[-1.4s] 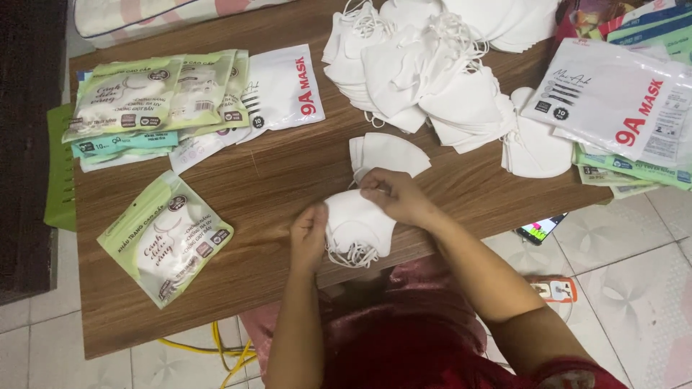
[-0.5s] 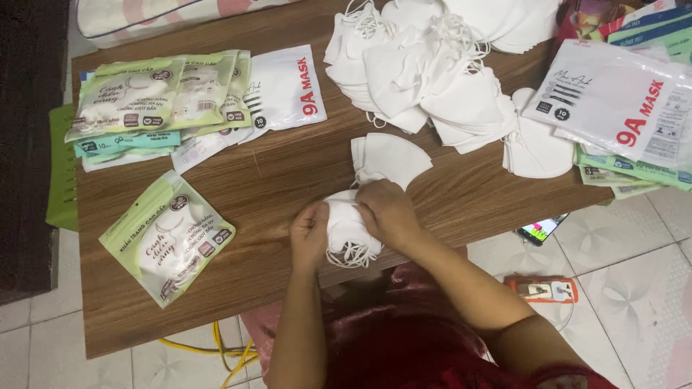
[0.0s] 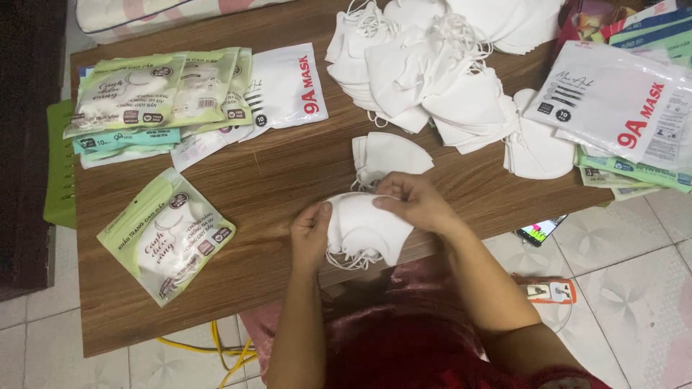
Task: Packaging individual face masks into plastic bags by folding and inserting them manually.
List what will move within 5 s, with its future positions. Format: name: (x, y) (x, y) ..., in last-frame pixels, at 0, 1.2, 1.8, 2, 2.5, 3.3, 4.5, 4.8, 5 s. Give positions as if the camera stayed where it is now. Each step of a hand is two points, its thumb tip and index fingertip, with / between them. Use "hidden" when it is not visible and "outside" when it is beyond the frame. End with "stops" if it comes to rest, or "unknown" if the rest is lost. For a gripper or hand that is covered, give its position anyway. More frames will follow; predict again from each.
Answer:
stack of white face masks: (362, 228) (353, 231) (339, 214) (335, 215) (344, 214) (343, 220) (346, 219) (348, 220) (342, 225)
white folded face mask: (395, 156) (395, 156) (388, 153) (389, 154) (401, 147) (356, 217) hidden hidden hidden
white folded face mask: hidden hidden hidden hidden hidden (395, 159) (385, 164) (395, 158) (375, 201)
left hand: (325, 206)/(331, 204) (346, 216)/(341, 197) (322, 211)/(316, 200) (314, 213)/(312, 201) (323, 212)/(322, 203) (316, 209)/(318, 205) (319, 210)/(323, 206) stops
right hand: (379, 204)/(380, 199) (356, 212)/(351, 192) (383, 166)/(400, 131) (387, 173)/(406, 132) (415, 144)/(413, 137) (363, 198)/(358, 193) (399, 161)/(407, 155) (418, 143)/(426, 139) (389, 182)/(394, 174)

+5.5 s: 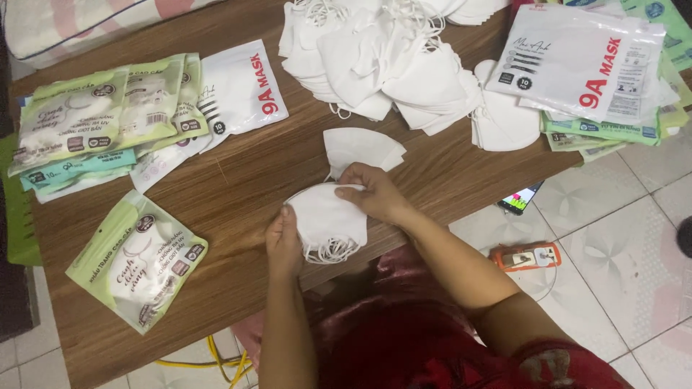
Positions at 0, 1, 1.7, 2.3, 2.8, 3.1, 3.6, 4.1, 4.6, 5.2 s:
stack of white face masks: (329, 220) (321, 217) (329, 217) (331, 218) (331, 218) (329, 219) (312, 213) (329, 214) stops
white folded face mask: (361, 150) (361, 150) (349, 156) (350, 143) (328, 214) (325, 215) hidden hidden hidden hidden
white folded face mask: hidden hidden hidden hidden (358, 153) (358, 153) (358, 153) (353, 157) (337, 211) (327, 214)
left hand: (282, 211)/(304, 207) (289, 212)/(295, 205) (296, 211)/(303, 208) (299, 210)/(305, 207) (290, 212)/(304, 205) (289, 211)/(309, 210) (279, 211)/(287, 203) (296, 210)/(303, 206) (299, 211)/(304, 206) (303, 211)/(308, 205)
right hand: (337, 191)/(340, 189) (366, 160)/(372, 127) (362, 160)/(366, 129) (388, 122)/(389, 114) (347, 186)/(345, 184) (346, 189)/(345, 186) (366, 156)/(373, 127) (375, 148)/(373, 133) (348, 192)/(349, 185) (338, 198)/(340, 192)

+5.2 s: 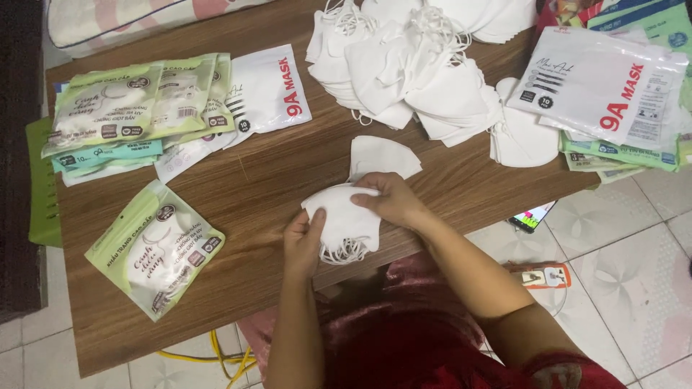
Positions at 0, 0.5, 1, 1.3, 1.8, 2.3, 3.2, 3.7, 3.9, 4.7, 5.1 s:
white folded face mask: (383, 156) (383, 156) (372, 161) (384, 149) (346, 213) hidden hidden hidden hidden hidden hidden
white folded face mask: hidden hidden hidden hidden (376, 157) (376, 157) (373, 163) (377, 175) (352, 212) hidden hidden
left hand: (318, 212)/(323, 207) (317, 211)/(321, 205) (317, 211)/(319, 205) (315, 210)/(319, 206) (301, 210)/(320, 209) (319, 212)/(323, 206) (320, 213)/(322, 206) (320, 213)/(322, 206) (316, 214)/(321, 207) (322, 212)/(325, 206) (322, 212)/(325, 205)
right hand: (354, 201)/(355, 196) (382, 168)/(394, 132) (388, 157)/(389, 144) (406, 137)/(408, 132) (354, 192)/(358, 191) (377, 162)/(379, 151) (390, 167)/(397, 147) (386, 163)/(396, 153) (356, 195)/(363, 189) (380, 159)/(387, 147) (391, 164)/(403, 151)

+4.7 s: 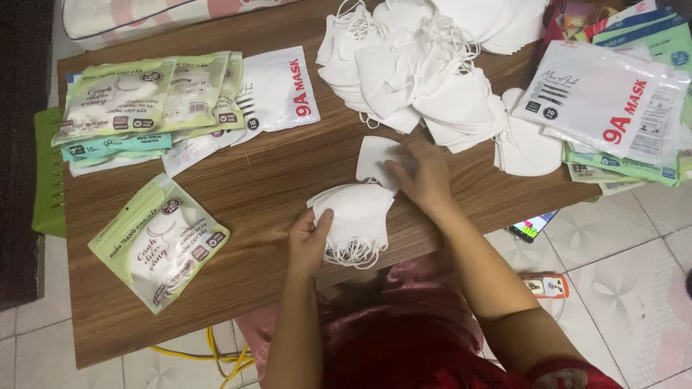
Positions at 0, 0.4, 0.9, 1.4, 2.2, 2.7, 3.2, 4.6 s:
stack of white face masks: (353, 220) (353, 219) (351, 221) (345, 221) (313, 222) (289, 224) (316, 223) (330, 223)
white folded face mask: (379, 160) (382, 162) (403, 155) (353, 216) hidden hidden hidden hidden
small stack of white face masks: hidden hidden hidden hidden hidden (348, 204) (395, 169) (416, 157)
white folded face mask: hidden hidden hidden hidden hidden hidden (398, 166) (337, 223)
left hand: (328, 212)/(331, 207) (328, 212)/(330, 205) (329, 208)/(327, 203) (312, 213)/(321, 206) (280, 225)/(233, 210) (271, 235)/(263, 220) (299, 228)/(293, 215) (304, 219)/(307, 219)
right hand: (388, 163)/(395, 151) (397, 168)/(410, 156) (415, 155)/(428, 132) (364, 215)/(365, 188) (363, 192)/(368, 174) (345, 235)/(346, 214) (399, 175)/(400, 163) (356, 204)/(352, 200)

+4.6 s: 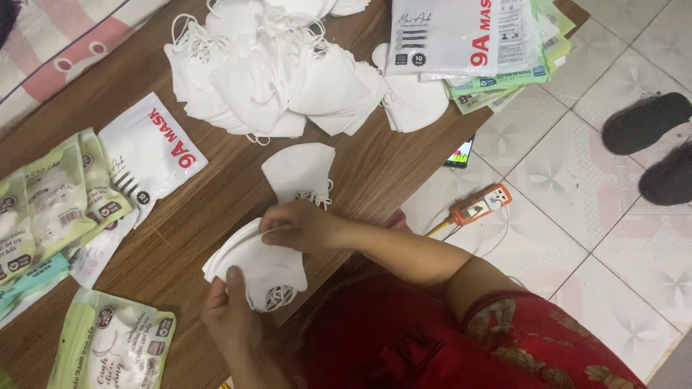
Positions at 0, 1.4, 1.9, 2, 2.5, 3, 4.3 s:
stack of white face masks: (257, 266) (265, 269) (283, 268) (274, 268) (283, 290) (277, 281) (288, 273)
white folded face mask: (299, 169) (289, 207) (286, 262) (277, 261) hidden hidden hidden
left hand: (231, 273)/(238, 269) (238, 276)/(242, 270) (255, 267)/(261, 262) (248, 271)/(253, 267) (227, 282)/(237, 264) (226, 285)/(232, 259) (288, 266)/(266, 255)
right hand: (270, 240)/(267, 236) (298, 185)/(290, 177) (281, 245)/(276, 235) (286, 235)/(268, 222) (295, 281)/(280, 260) (291, 282)/(276, 257) (292, 280)/(287, 255)

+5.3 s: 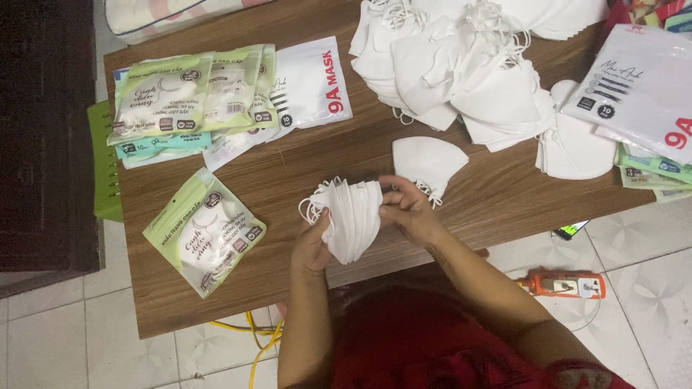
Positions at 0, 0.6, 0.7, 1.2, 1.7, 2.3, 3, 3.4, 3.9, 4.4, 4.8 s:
left hand: (324, 215)/(331, 198) (325, 215)/(332, 202) (326, 216)/(332, 201) (328, 217)/(331, 201) (329, 217)/(333, 202) (332, 217)/(335, 203) (332, 215)/(334, 204) (332, 216)/(335, 203) (333, 214)/(336, 203) (332, 215)/(335, 204) (335, 226)/(335, 216)
right hand: (380, 209)/(380, 177) (374, 217)/(374, 180) (375, 218)/(373, 183) (375, 216)/(369, 198) (390, 207)/(373, 199) (383, 216)/(376, 197) (376, 222)/(372, 196) (381, 216)/(373, 200) (376, 219)/(377, 178) (377, 216)/(372, 192) (373, 229)/(367, 194)

